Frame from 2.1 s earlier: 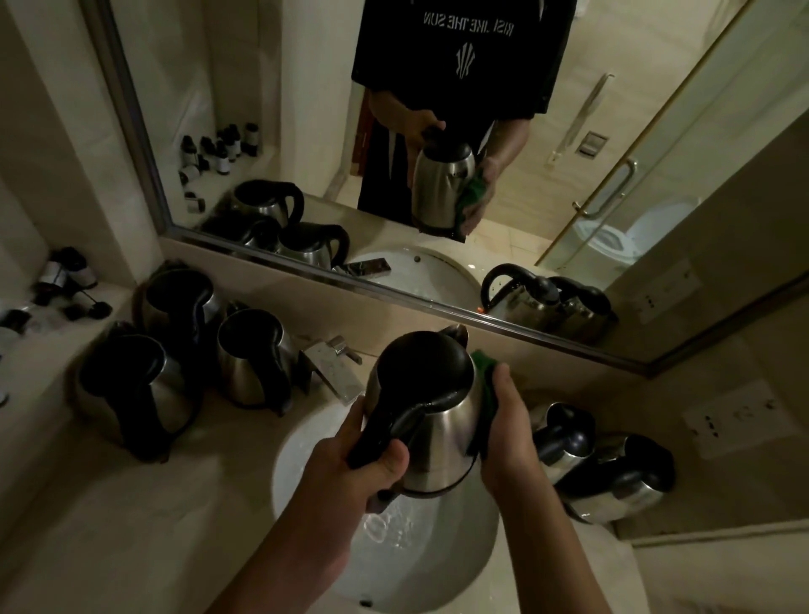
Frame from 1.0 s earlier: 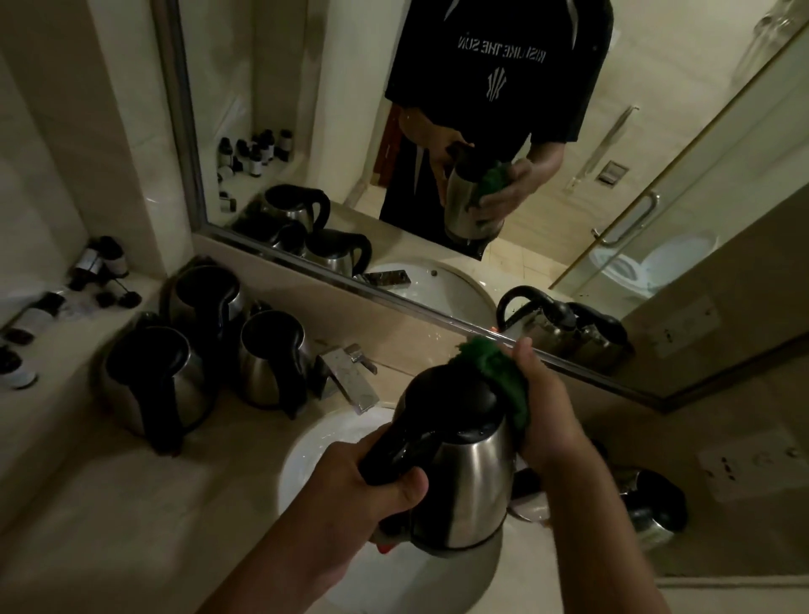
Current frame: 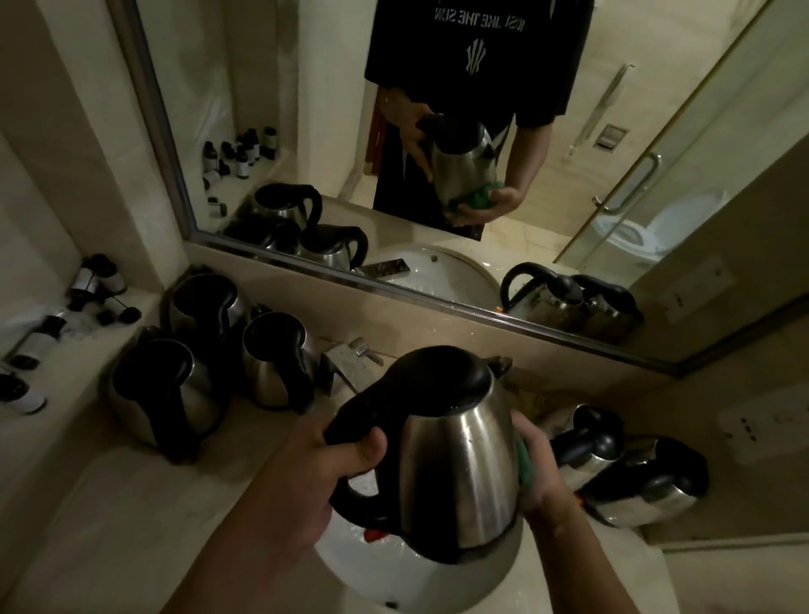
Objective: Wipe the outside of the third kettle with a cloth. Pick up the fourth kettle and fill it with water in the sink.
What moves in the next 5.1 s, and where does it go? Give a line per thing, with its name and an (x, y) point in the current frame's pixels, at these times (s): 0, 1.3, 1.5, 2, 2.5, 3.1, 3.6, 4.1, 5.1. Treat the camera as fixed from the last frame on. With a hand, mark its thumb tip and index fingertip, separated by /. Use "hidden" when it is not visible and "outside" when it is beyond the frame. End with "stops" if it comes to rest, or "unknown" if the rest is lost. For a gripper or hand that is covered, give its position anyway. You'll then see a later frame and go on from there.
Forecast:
steel kettle with black lid and handle: (440, 453) (641, 457) (736, 544) outside outside (762, 612) outside outside hidden
steel kettle with black lid and handle: (162, 392) (162, 392) (162, 392) (162, 392) (162, 392) (162, 392) (162, 392) (162, 392) (214, 446)
green cloth: (522, 462) (485, 480) (506, 554) (598, 583) outside outside outside outside hidden
left hand: (395, 413)/(415, 416) (457, 413)/(424, 442) (509, 481)/(513, 517) (685, 584)/(667, 576) outside/(689, 565) (651, 607)/(645, 552) outside/(641, 593) (397, 537)/(391, 530) (207, 489)/(178, 465)
right hand: (492, 392)/(477, 419) (489, 500)/(526, 444) (564, 538)/(575, 493) (655, 575)/(629, 574) outside/(713, 608) outside/(710, 600) outside (505, 529)/(489, 534) (349, 424)/(327, 426)

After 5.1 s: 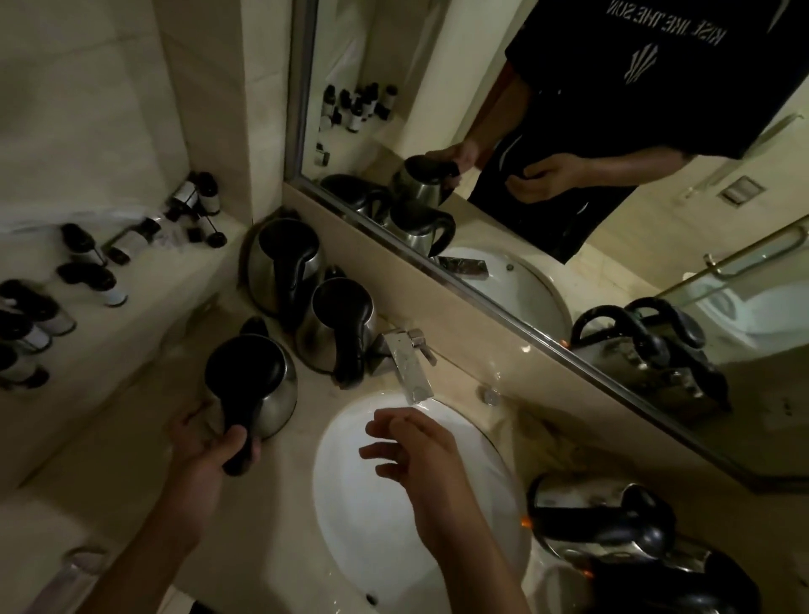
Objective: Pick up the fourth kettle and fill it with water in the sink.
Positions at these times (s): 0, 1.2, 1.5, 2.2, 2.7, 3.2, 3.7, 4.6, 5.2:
steel kettle with black lid and handle: (250, 386) (363, 470) (373, 460) (369, 445) (359, 443) (369, 433) stops
left hand: (240, 436)/(222, 405) (343, 477)/(351, 429) (356, 457)/(376, 408) (369, 440)/(350, 422) (357, 446)/(343, 420) (363, 438)/(348, 416) (357, 445)/(345, 426) (361, 445)/(348, 431) (361, 445)/(348, 432)
right hand: (397, 428)/(375, 421) (428, 366)/(417, 380) (440, 369)/(429, 366) (434, 421)/(423, 408) (433, 432)/(431, 415) (432, 427)/(426, 414) (432, 435)/(426, 420) stops

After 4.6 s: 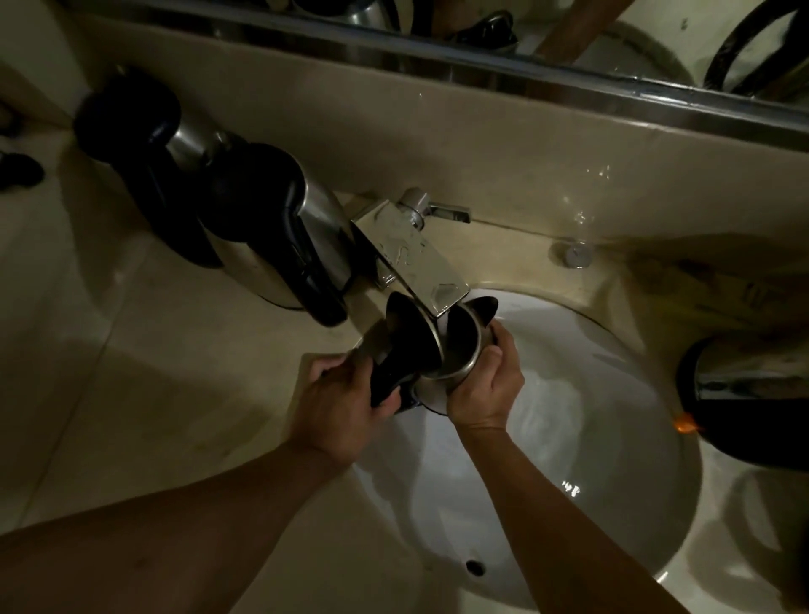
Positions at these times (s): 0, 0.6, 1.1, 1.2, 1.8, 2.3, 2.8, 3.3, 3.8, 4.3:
left hand: (393, 387)/(372, 371) (392, 386)/(373, 372) (392, 388)/(374, 368) (392, 386)/(374, 365) (392, 387)/(379, 368) (393, 389)/(377, 378) (395, 393)/(380, 388) stops

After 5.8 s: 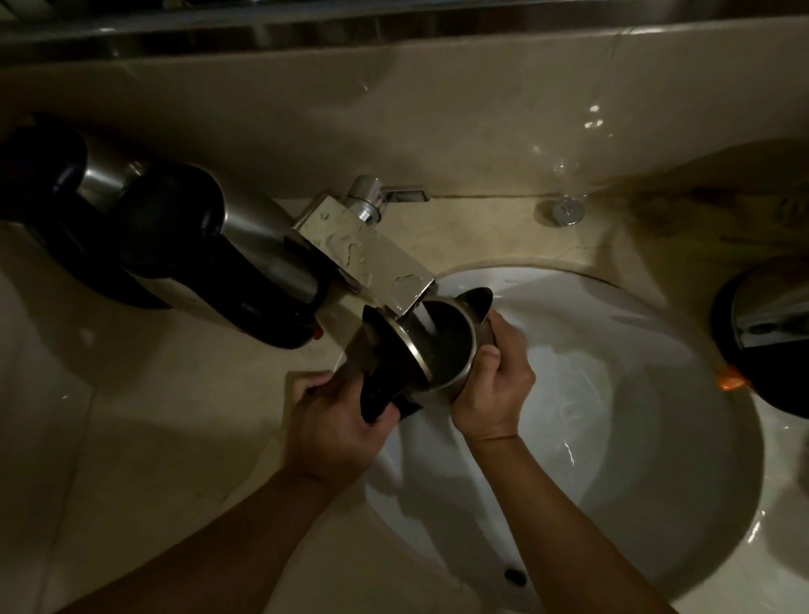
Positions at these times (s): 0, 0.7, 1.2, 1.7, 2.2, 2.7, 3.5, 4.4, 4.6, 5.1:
steel kettle with black lid and handle: (427, 352) (418, 356) (424, 365) (429, 373) (427, 367) (423, 363) (427, 354) (451, 385) (441, 387) (450, 398)
chrome faucet lever: (404, 195) (404, 195) (404, 195) (404, 195) (404, 195) (404, 195) (404, 195) (395, 204) (397, 212) (397, 212)
left hand: (393, 400)/(379, 395) (389, 400)/(377, 398) (391, 400)/(372, 404) (389, 405)/(370, 417) (391, 402)/(369, 414) (393, 403)/(371, 410) (391, 397)/(375, 391) (388, 412)/(368, 407) (387, 414)/(368, 414) (385, 435)/(371, 419)
right hand: (496, 333)/(484, 310) (480, 330)/(466, 312) (486, 328)/(466, 320) (491, 340)/(469, 332) (488, 331)/(468, 324) (485, 332)/(466, 318) (486, 334)/(472, 317) (412, 191)/(401, 222) (441, 271)/(429, 238) (464, 452)/(462, 371)

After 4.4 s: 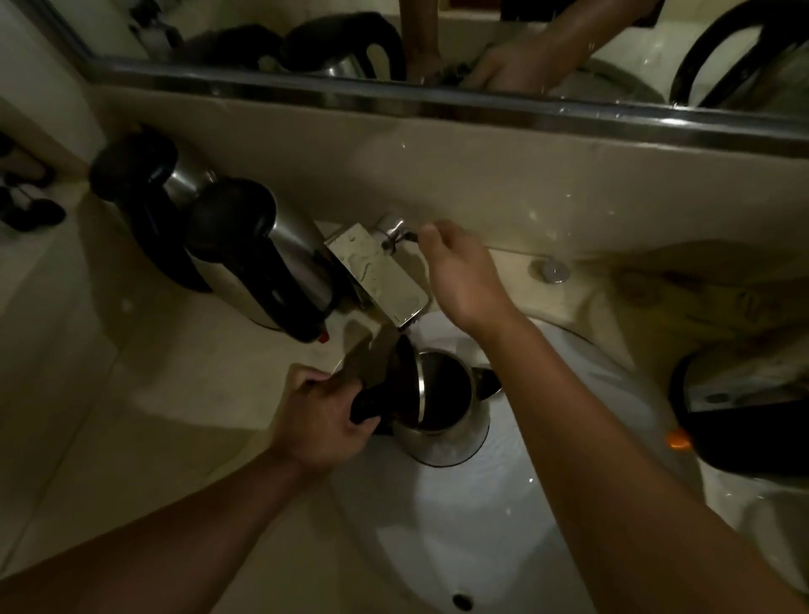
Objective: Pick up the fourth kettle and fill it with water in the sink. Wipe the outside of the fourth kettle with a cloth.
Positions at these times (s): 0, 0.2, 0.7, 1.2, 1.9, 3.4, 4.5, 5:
steel kettle with black lid and handle: (434, 403) (425, 402) (430, 410) (455, 429) (480, 448) outside outside outside
green cloth: hidden hidden outside outside outside (629, 488) (330, 479) (550, 367)
left hand: (373, 417)/(355, 410) (371, 418)/(354, 416) (366, 437)/(357, 421) (466, 507)/(439, 506) (481, 513)/(448, 517) outside outside outside
right hand: (424, 226)/(411, 247) (435, 289)/(431, 264) (433, 456)/(443, 385) outside outside (641, 575)/(626, 455) (306, 453)/(354, 482) (465, 612)/(522, 408)

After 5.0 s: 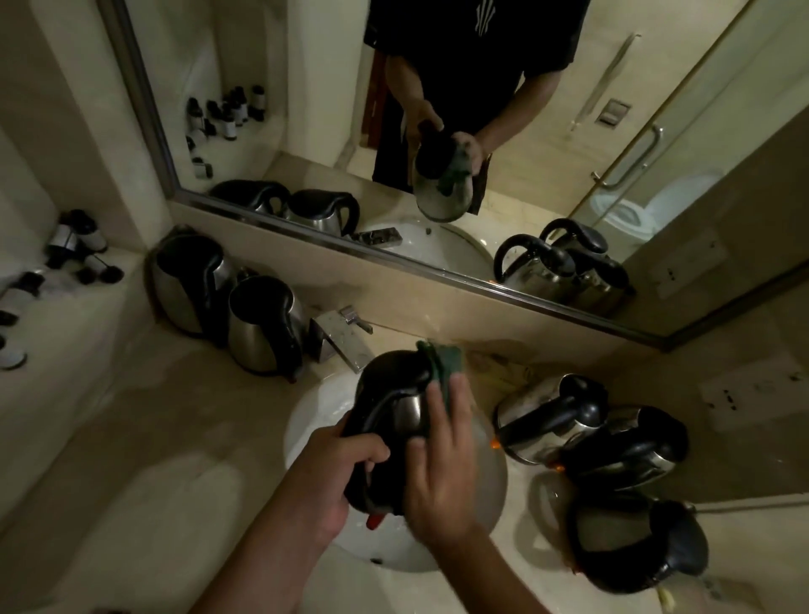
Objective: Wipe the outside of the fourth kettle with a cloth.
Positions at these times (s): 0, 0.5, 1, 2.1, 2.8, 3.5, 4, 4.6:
steel kettle with black lid and handle: (392, 428) (404, 416) (405, 438) (434, 402) (432, 376) (412, 387) (399, 396) (451, 379)
green cloth: (441, 367) (455, 339) (441, 349) (501, 441) (464, 423) (463, 349) (451, 428) (524, 307)
left hand: (390, 455)/(380, 460) (403, 449)/(382, 447) (405, 460)/(383, 460) (378, 427)/(352, 419) (415, 428)/(412, 426) (393, 430)/(355, 419) (361, 423)/(323, 421) (382, 374)/(356, 367)
right hand: (420, 429)/(435, 377) (452, 364)/(450, 328) (437, 384)/(426, 346) (453, 417)/(448, 398) (464, 421)/(428, 412) (441, 341)/(450, 306) (455, 402)/(454, 369) (484, 275)/(477, 311)

